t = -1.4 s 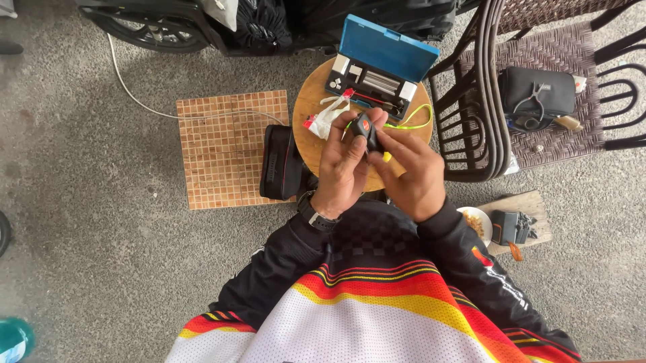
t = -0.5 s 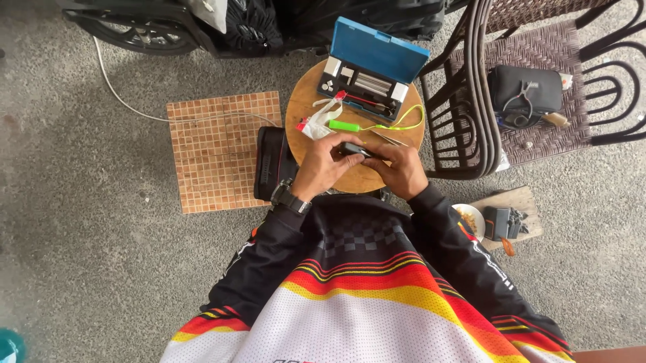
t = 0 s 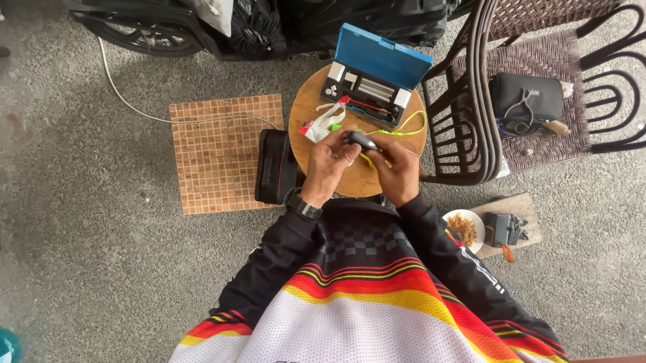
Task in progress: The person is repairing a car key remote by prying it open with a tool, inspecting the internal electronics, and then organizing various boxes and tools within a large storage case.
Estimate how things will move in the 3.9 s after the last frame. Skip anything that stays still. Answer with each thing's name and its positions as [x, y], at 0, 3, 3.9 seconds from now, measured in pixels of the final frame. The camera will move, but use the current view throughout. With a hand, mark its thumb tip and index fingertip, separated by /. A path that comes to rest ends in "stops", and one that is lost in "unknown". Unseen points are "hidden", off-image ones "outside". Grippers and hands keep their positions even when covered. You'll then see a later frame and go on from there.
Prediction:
black car key remote: [361, 141] [548, 298] [309, 181]
right hand: [366, 151]/[370, 135] [544, 307]/[554, 297] [372, 245]/[375, 231]

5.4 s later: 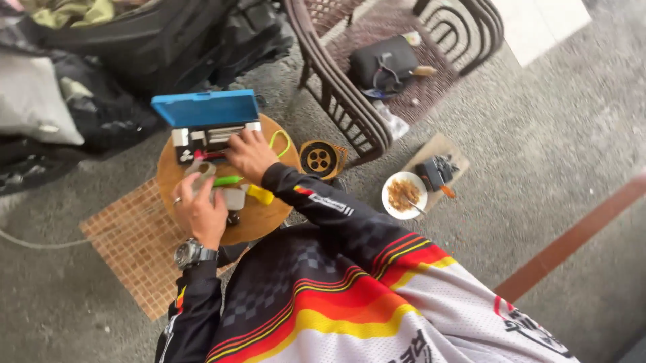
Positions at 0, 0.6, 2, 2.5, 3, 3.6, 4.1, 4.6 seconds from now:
blue-lidded tool case: [210, 126] [210, 126] [210, 126] [210, 126] [210, 126] [217, 115] [231, 116] [237, 114]
small pliers: [385, 69] [385, 69] [385, 69] [385, 69] [387, 61] [229, 128] [214, 148] [215, 141]
left hand: [217, 191]/[212, 178] [209, 169]/[193, 147] [156, 238]/[146, 237] unknown
right hand: [230, 157]/[233, 157] [277, 144]/[273, 139] [403, 122]/[403, 125] [433, 84]/[434, 68] [376, 74]/[397, 55] [239, 141]/[229, 122] [227, 159]/[221, 142] [231, 146]/[228, 134]

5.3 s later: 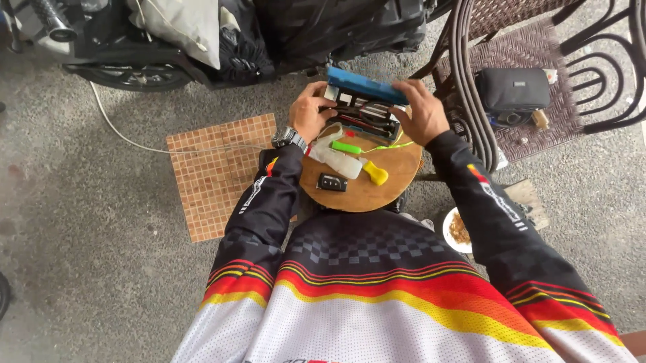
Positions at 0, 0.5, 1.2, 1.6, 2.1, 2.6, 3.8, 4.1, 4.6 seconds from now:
blue-lidded tool case: [364, 103] [361, 106] [357, 99] [408, 107] [541, 287] [496, 244] [372, 102] stops
small bottle in white and red plastic wrap: [335, 158] [335, 158] [335, 158] [335, 158] [338, 140] [334, 142] [343, 160] [352, 180] [372, 180]
left hand: [336, 113]/[336, 107] [318, 115]/[313, 101] [305, 155]/[305, 146] [311, 151]/[310, 140] [343, 162]/[346, 141] [319, 139]/[312, 124] [325, 138]/[326, 126] [339, 142]/[348, 140] [361, 155]/[356, 137]
right hand: [389, 108]/[393, 83] [373, 140]/[377, 124] [368, 136]/[374, 92] [406, 149]/[430, 115] [524, 319]/[565, 311] [487, 280]/[522, 264] [364, 142]/[344, 113] [377, 170]/[384, 160] [427, 172]/[422, 177]

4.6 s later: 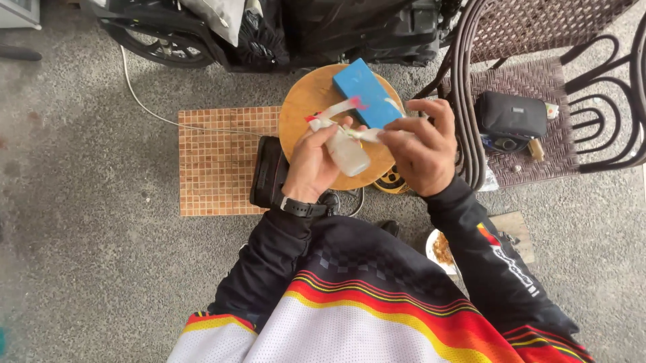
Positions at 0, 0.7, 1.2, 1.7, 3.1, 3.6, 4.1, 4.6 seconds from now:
small bottle in white and red plastic wrap: [343, 146] [390, 162] [497, 281] outside outside outside outside outside
left hand: [338, 122]/[338, 109] [403, 189]/[403, 132] [506, 316]/[522, 257] outside outside outside outside outside
right hand: [385, 131]/[380, 136] [431, 208]/[416, 185] [530, 299]/[522, 286] outside outside outside outside outside

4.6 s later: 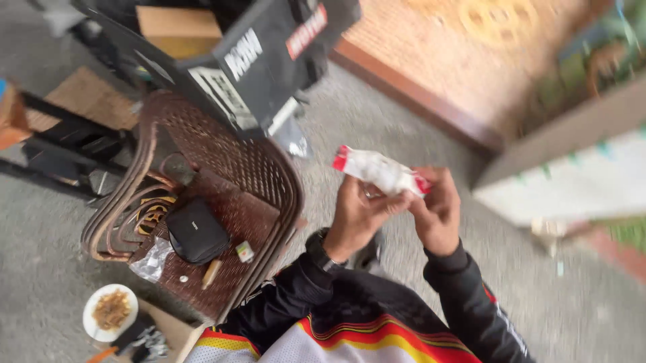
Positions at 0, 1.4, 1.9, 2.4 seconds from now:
small bottle in white and red plastic wrap: [382, 171] outside outside [301, 166]
small plain cardboard box: [180, 30] [176, 17] outside hidden
left hand: [411, 203]/[387, 166] [177, 65]/[138, 23] outside [315, 168]/[287, 158]
right hand: [408, 192]/[417, 174] outside outside [320, 163]/[311, 174]

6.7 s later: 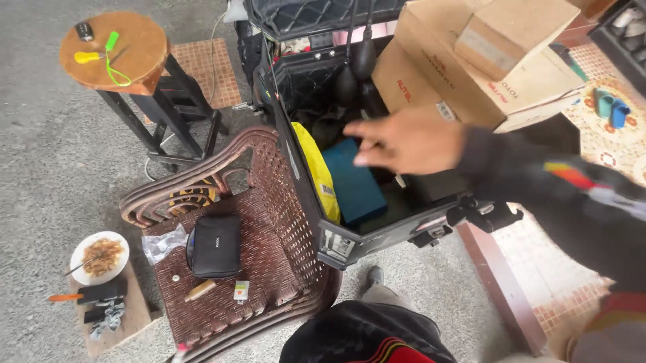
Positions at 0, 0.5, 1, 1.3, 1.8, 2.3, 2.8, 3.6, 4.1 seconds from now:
small bottle in white and red plastic wrap: hidden [472, 41] [564, 22] [550, 44] [470, 90] [484, 54] outside [451, 67] hidden
small plain cardboard box: [515, 28] [533, 15] [552, 2] [506, 24] [417, 64] [391, 76] stops
Autel Toyota kit cardboard box: [485, 66] [485, 66] [539, 60] [497, 83] [404, 136] [372, 69] stops
Autel cardboard box: [409, 86] [409, 86] [444, 120] [432, 138] hidden hidden hidden hidden hidden
right hand: [363, 164]/[347, 134] outside [554, 49]/[539, 32] [545, 23]/[532, 28] [462, 67]/[450, 70] [470, 48]/[461, 57] outside [440, 48]/[439, 56] [427, 4]/[448, 35]

